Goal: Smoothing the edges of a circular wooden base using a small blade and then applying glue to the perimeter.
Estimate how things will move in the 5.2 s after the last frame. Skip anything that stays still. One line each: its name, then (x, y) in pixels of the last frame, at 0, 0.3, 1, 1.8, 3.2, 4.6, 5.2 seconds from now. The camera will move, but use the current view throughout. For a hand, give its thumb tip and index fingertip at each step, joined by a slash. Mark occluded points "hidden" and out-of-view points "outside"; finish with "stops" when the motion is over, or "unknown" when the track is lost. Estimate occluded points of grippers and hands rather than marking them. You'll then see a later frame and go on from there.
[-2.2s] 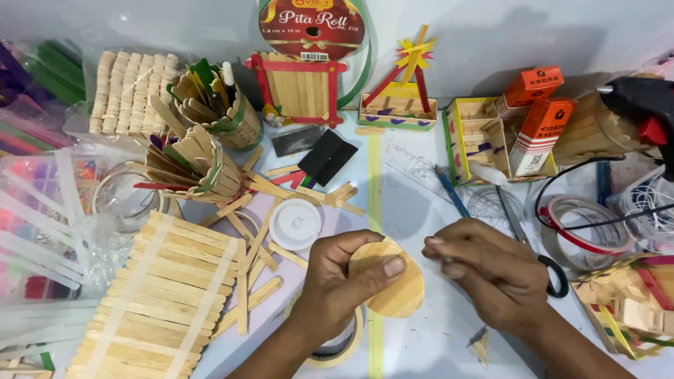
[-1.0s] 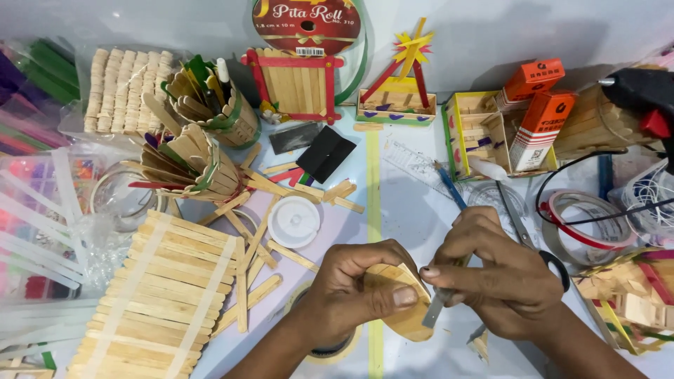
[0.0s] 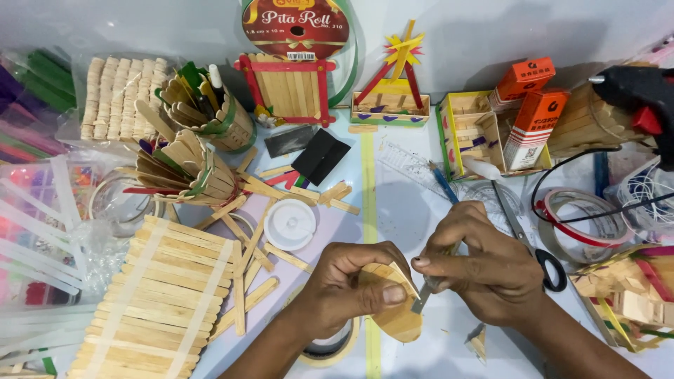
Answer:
round wooden disc: (391, 301) (389, 303) (390, 292) (389, 291) (380, 263) (388, 268) (383, 263)
small craft knife blade: (430, 285) (428, 288) (440, 258) (431, 274) (427, 224) (466, 231) (466, 232)
left hand: (402, 292)/(409, 287) (401, 296)/(409, 288) (412, 278)/(387, 296) (409, 278)/(393, 287) (398, 246)/(392, 255) (403, 252)/(407, 234) (405, 251)/(384, 200)
right hand: (432, 279)/(418, 262) (433, 286)/(417, 266) (447, 262)/(423, 238) (434, 282)/(415, 251) (430, 235)/(421, 247) (419, 241)/(416, 253) (413, 249)/(406, 246)

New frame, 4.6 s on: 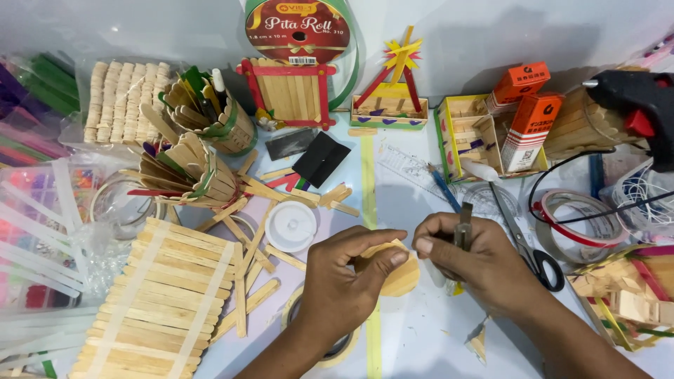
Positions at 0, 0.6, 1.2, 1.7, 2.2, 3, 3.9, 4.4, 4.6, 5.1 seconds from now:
round wooden disc: (388, 268) (383, 263) (375, 252) (388, 270) (391, 279) (393, 295) (392, 288) (394, 297) stops
small craft knife blade: (463, 232) (463, 232) (465, 249) (435, 266) (432, 279) (432, 288) (434, 287) (433, 290) (432, 288) (441, 286)
left hand: (402, 252)/(406, 235) (404, 251)/(383, 201) (389, 239)/(391, 238) (403, 266)/(403, 251) (404, 276)/(408, 269) (405, 292)/(409, 285) (409, 288)/(411, 280) (407, 295)/(412, 287) (406, 297)/(411, 289) (408, 303)/(414, 292)
right hand: (418, 242)/(415, 253) (412, 250)/(405, 247) (424, 245)/(415, 250) (446, 278)/(433, 256) (441, 294)/(431, 262) (444, 307)/(430, 268) (444, 304)/(428, 273) (444, 308)/(429, 273) (443, 305)/(429, 270) (451, 304)/(433, 271)

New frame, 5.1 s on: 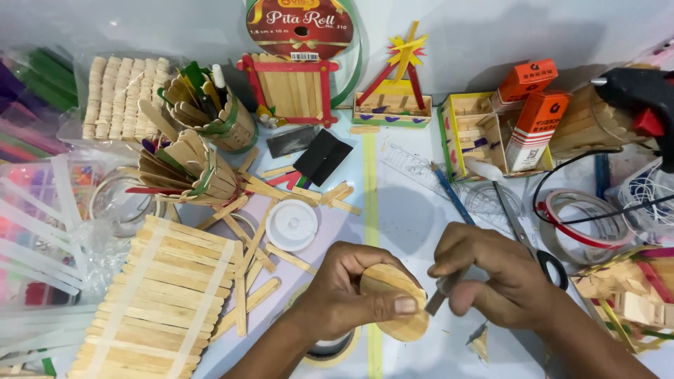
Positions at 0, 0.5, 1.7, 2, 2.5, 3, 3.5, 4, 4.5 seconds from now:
round wooden disc: (395, 302) (396, 300) (399, 307) (399, 308) (401, 318) (397, 310) (407, 340) (396, 310) (397, 315)
small craft knife blade: (444, 288) (439, 301) (441, 302) (439, 304) (448, 273) (439, 304) (445, 271) (438, 306) (438, 304)
left hand: (412, 306)/(417, 294) (411, 301)/(416, 291) (414, 309)/(419, 298) (414, 310)/(420, 301) (414, 324)/(421, 313) (412, 313)/(417, 303) (422, 350)/(430, 338) (413, 316)/(416, 305) (413, 324)/(413, 313)
right hand: (455, 307)/(436, 273) (446, 324)/(431, 285) (449, 323)/(433, 284) (447, 324)/(432, 287) (460, 290)/(441, 261) (449, 325)/(431, 287) (456, 289)/(435, 259) (450, 326)/(429, 290) (447, 323)/(430, 288)

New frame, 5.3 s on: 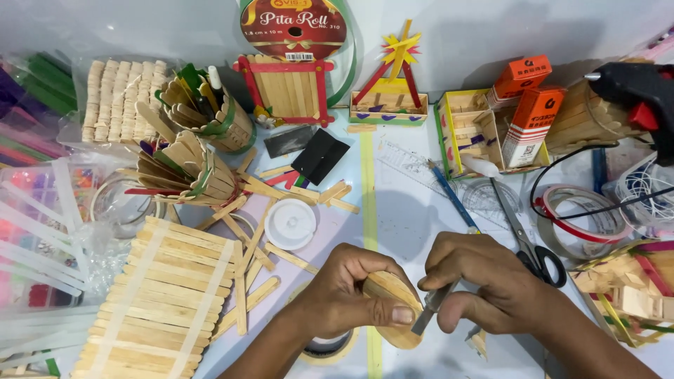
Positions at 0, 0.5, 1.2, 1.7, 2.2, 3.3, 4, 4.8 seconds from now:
round wooden disc: (394, 310) (393, 302) (379, 252) (385, 265) (390, 278) (374, 249) (392, 276) (400, 293)
small craft knife blade: (433, 303) (447, 275) (426, 221) (429, 252) (427, 269) (420, 224) (426, 271) (428, 276)
left hand: (411, 316)/(411, 308) (414, 307)/(412, 297) (398, 243)/(399, 238) (399, 259)/(401, 252) (404, 275)/(407, 269) (393, 235)/(395, 230) (406, 271)/(407, 263) (414, 292)/(414, 284)
right hand: (442, 322)/(428, 288) (460, 283)/(434, 262) (436, 227)/(423, 239) (433, 260)/(416, 235) (431, 274)/(413, 255) (430, 234)/(408, 225) (430, 274)/(418, 252) (432, 273)/(422, 252)

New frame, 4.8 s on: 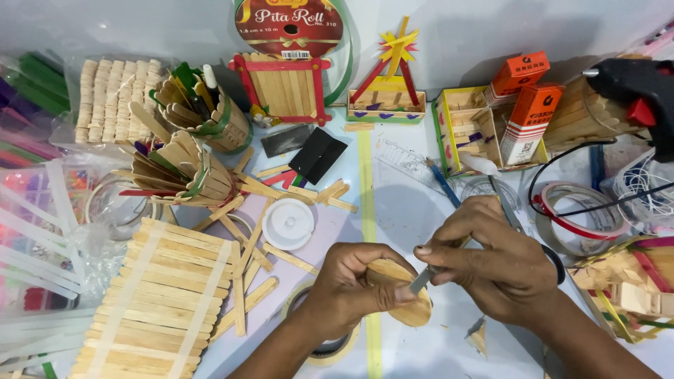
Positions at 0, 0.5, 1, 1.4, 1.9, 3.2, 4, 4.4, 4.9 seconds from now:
round wooden disc: (399, 292) (393, 285) (396, 289) (396, 294) (399, 297) (397, 298) (399, 301) (391, 276) (384, 264)
small craft knife blade: (428, 275) (428, 283) (429, 288) (431, 284) (429, 296) (429, 296) (431, 294) (434, 232) (426, 233)
left hand: (413, 291)/(413, 282) (408, 283)/(410, 276) (412, 289)/(410, 284) (413, 295)/(414, 288) (414, 299)/(414, 288) (411, 299)/(412, 295) (412, 303)/(412, 296) (414, 268)/(405, 272) (406, 252)/(403, 249)
right hand: (431, 271)/(421, 250) (434, 282)/(419, 263) (435, 287)/(416, 268) (434, 282)/(420, 265) (433, 295)/(414, 279) (432, 291)/(413, 278) (433, 293)/(416, 275) (440, 235)/(421, 220) (434, 242)/(409, 224)

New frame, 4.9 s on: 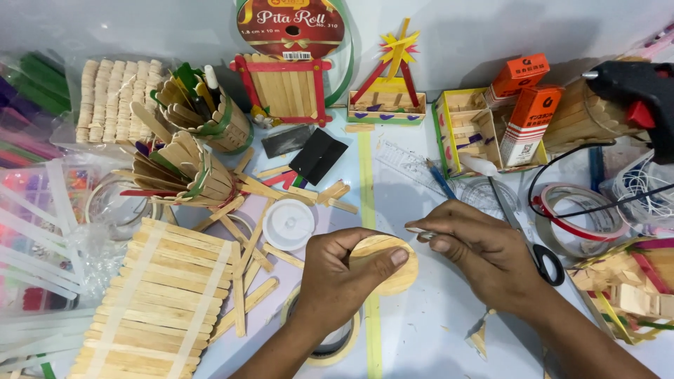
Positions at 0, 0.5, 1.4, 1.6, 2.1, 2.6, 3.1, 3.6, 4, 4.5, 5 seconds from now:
round wooden disc: (383, 265) (384, 269) (393, 285) (393, 286) (401, 297) (384, 263) (380, 256) (384, 260) (383, 262) (381, 261) (372, 253)
small craft knife blade: (425, 234) (425, 257) (432, 274) (430, 278) (428, 265) (427, 222) (421, 227) (415, 239) (413, 242) (411, 244) (407, 254)
left hand: (406, 253)/(403, 250) (401, 258)/(403, 253) (408, 282)/(410, 275) (409, 282)/(412, 277) (416, 296)/(411, 294) (405, 248)/(398, 253) (393, 238)/(391, 241) (395, 242)/(396, 237) (396, 245)/(396, 240) (392, 244)/(394, 238) (380, 233)/(383, 228)
right hand: (433, 243)/(408, 225) (432, 259)/(415, 234) (435, 268)/(419, 249) (437, 278)/(416, 260) (432, 262)/(415, 246) (440, 229)/(413, 222) (427, 234)/(416, 255) (425, 238)/(410, 253) (423, 243)/(405, 256) (421, 245)/(410, 264) (418, 251)/(411, 274)

